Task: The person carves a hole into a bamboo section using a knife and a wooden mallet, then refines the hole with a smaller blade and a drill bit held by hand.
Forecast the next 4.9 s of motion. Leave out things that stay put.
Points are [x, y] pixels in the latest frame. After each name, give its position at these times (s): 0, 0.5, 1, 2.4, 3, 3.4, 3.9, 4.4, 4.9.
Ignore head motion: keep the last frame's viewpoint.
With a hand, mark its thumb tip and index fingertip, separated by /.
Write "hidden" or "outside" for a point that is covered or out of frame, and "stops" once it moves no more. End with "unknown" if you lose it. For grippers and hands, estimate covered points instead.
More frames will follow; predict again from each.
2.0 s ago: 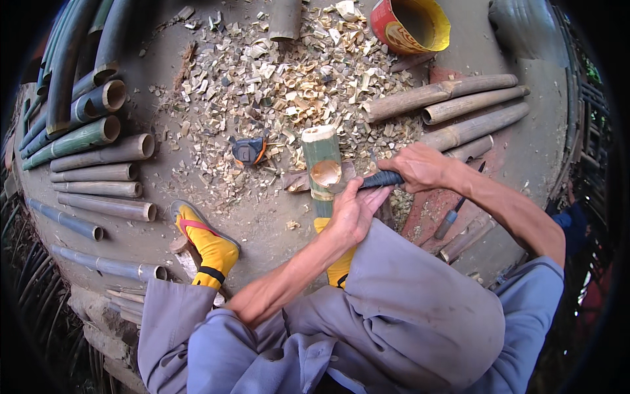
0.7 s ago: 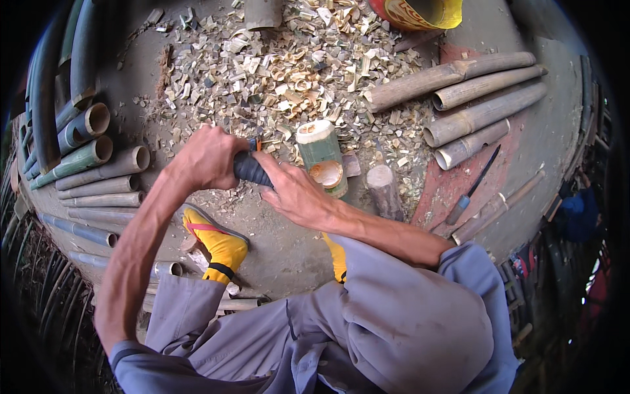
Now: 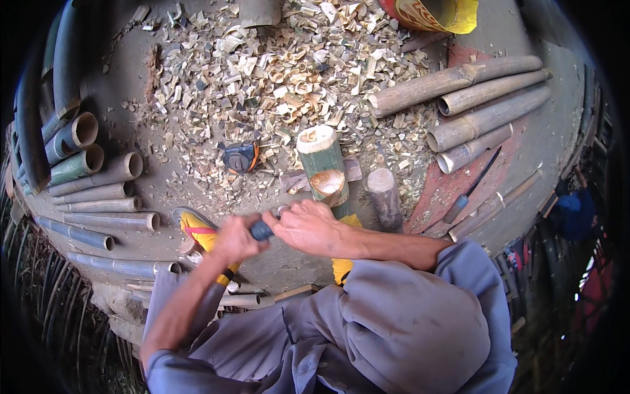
curved knife with dark wrapped handle: [264, 229] [284, 245] [291, 249] [317, 186] [319, 263] [401, 204] [373, 193] [365, 230] [488, 111]
long tan bamboo pole: [260, 11] [260, 11] [260, 11] [260, 11] [260, 11] [260, 11] [260, 11] [260, 11] outside
left hand: [257, 236]/[256, 219] [291, 257]/[282, 246] [293, 244]/[282, 235] [268, 149]/[267, 148] [324, 259]/[314, 248] [389, 258]/[380, 200] [356, 175]/[376, 175] [338, 198]/[332, 198] [283, 19]/[241, 12]
right hand: [282, 225]/[267, 205] [301, 233]/[288, 226] [298, 232]/[292, 227] [303, 175]/[304, 140] [333, 246]/[311, 241] [392, 213]/[391, 170] [392, 196]/[363, 182] [360, 220]/[362, 200] [472, 114]/[485, 107]

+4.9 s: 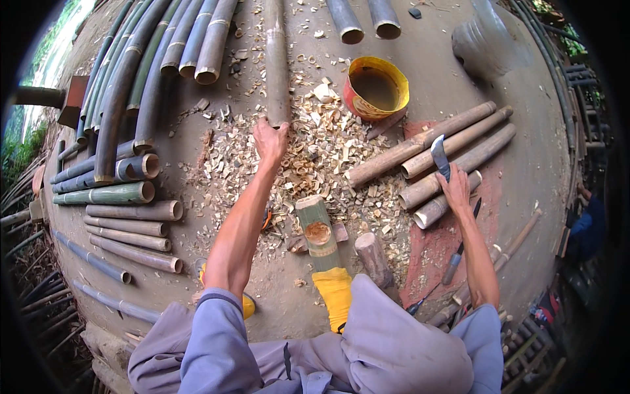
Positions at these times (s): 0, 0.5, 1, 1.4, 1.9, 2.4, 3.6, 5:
curved knife with dark wrapped handle: [442, 163] [455, 191] stops
long tan bamboo pole: [277, 54] [291, 53] [290, 59] [328, 112] [334, 145] [446, 311] [564, 267] [327, 233]
left hand: [290, 126]/[265, 120] [289, 127]/[281, 124] [298, 188]/[296, 181] [291, 149]/[298, 148] [361, 204]/[331, 122] [383, 308]/[387, 268] outside/[446, 336] [384, 350]/[384, 307]
right hand: [438, 175]/[448, 165] [342, 163]/[351, 144] [296, 118]/[310, 92] [338, 208]/[331, 187] [330, 251]/[337, 222] [322, 258]/[341, 227] [328, 193]/[333, 134] unknown

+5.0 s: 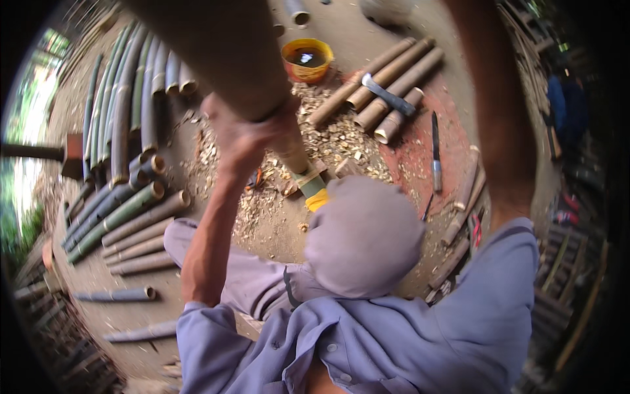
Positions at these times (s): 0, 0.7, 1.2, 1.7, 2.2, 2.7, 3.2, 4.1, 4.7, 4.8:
curved knife with dark wrapped handle: [388, 96] [388, 96] [388, 96] [388, 96] [388, 96] [388, 96] [388, 96] [368, 95] [312, 53] [311, 53]
long tan bamboo pole: [231, 59] [204, 150] [225, 96] [235, 86] [231, 116] [288, 60] [308, 138] [197, 145] [187, 149] [187, 149]
left hand: [289, 105]/[272, 81] [154, 128]/[159, 74] [252, 120]/[232, 66] [270, 100]/[241, 66] [224, 72]/[224, 51] [252, 127]/[227, 61] [326, 154]/[302, 132] [218, 185]/[201, 180] [251, 157]/[242, 152] [261, 157]/[252, 151]
right hand: outside [382, 216]/[381, 208] [367, 221]/[366, 210] [359, 270]/[366, 247] [354, 280]/[365, 259] [365, 217]/[369, 198] [296, 158]/[291, 105] [383, 117]/[383, 93] [324, 61]/[327, 65] [317, 59]/[320, 62]

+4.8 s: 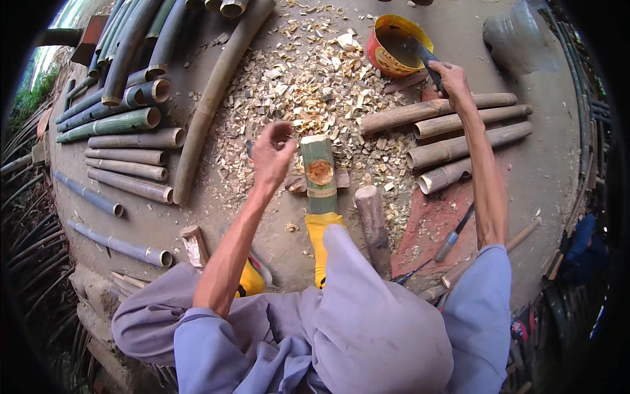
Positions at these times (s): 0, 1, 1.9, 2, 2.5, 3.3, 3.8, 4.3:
curved knife with dark wrapped handle: [428, 59] [347, 167] [344, 180] [339, 179] [365, 170] [356, 191] [345, 217] [358, 190]
left hand: [299, 145]/[292, 130] [330, 164]/[341, 158] [327, 172]/[341, 171] [325, 173]/[338, 170] [349, 170]/[360, 168] [342, 182]/[356, 183] [333, 201]/[343, 214] [350, 177]/[360, 184]
right hand: [429, 70]/[429, 73] [370, 159]/[362, 147] [372, 185]/[369, 171] [367, 178]/[362, 168] [392, 161]/[378, 152] [388, 197]/[377, 180] [355, 237]/[358, 224] [374, 202]/[373, 186]

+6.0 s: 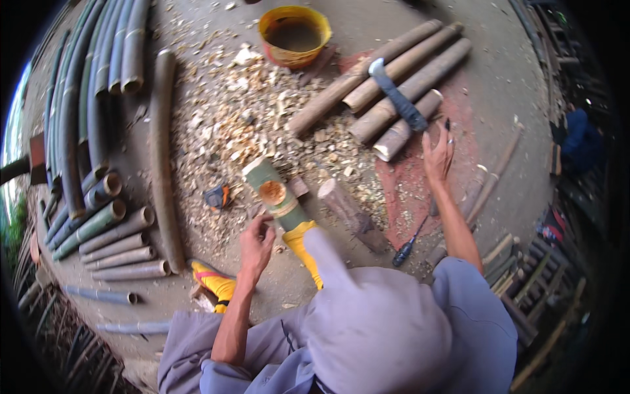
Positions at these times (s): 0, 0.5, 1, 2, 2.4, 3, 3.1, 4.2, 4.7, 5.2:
chisel with black handle: [407, 248] [407, 248] [410, 262] [275, 155] [298, 154] [284, 164] [285, 169] [263, 182] [292, 204] [328, 231]
wooden log mallet: [348, 213] [348, 213] [348, 213] [354, 212] [377, 201] [407, 115] [298, 150] [272, 140] [272, 184] [367, 219]
left hand: [272, 229]/[272, 220] [289, 217]/[289, 207] [326, 237]/[333, 222] [296, 168]/[281, 151] [308, 169]/[301, 152] [294, 179]/[291, 164] [295, 180]/[294, 167] [277, 192]/[272, 179] [281, 197]/[271, 168] [336, 220]/[330, 212]
right hand: [425, 136]/[440, 123] [423, 219]/[443, 214] [400, 259]/[411, 259] [354, 239]/[370, 203] [367, 242]/[392, 197] [359, 187]/[416, 108] [340, 193]/[342, 129] [316, 229]/[315, 140] [330, 218]/[298, 167] [369, 252]/[380, 216]

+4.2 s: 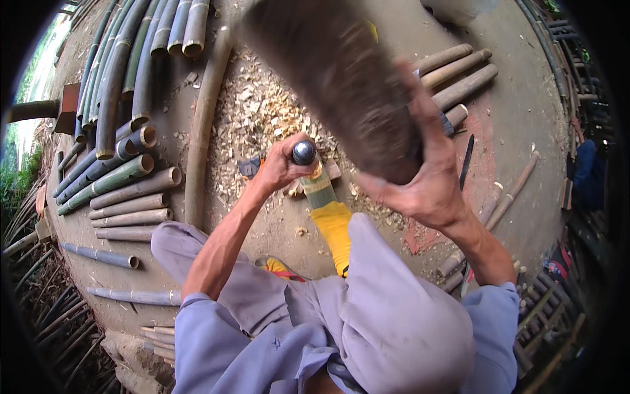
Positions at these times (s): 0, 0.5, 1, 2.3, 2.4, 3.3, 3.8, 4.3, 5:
chisel with black handle: [303, 154] [330, 175] [361, 201] [341, 160] [336, 154] [290, 155] [324, 143] [309, 191] [347, 152]
wooden log mallet: [340, 89] [320, 145] [389, 214] [353, 135] [359, 129] [307, 97] [372, 127] [332, 149] [442, 158]
left hand: [315, 165]/[313, 152] [318, 171]/[312, 144] [368, 194]/[365, 183] [351, 159]/[345, 148] [343, 159]/[336, 150] [310, 159]/[301, 153] [331, 156]/[329, 145] [316, 175]/[313, 167] [348, 169]/[352, 153]
right hand: [362, 173]/[382, 79] [365, 188]/[348, 127] [388, 246]/[401, 214] [383, 177]/[402, 113] [386, 184]/[395, 103] [341, 162]/[322, 80] [377, 175]/[393, 107] [361, 204]/[354, 135] [402, 208]/[451, 161]

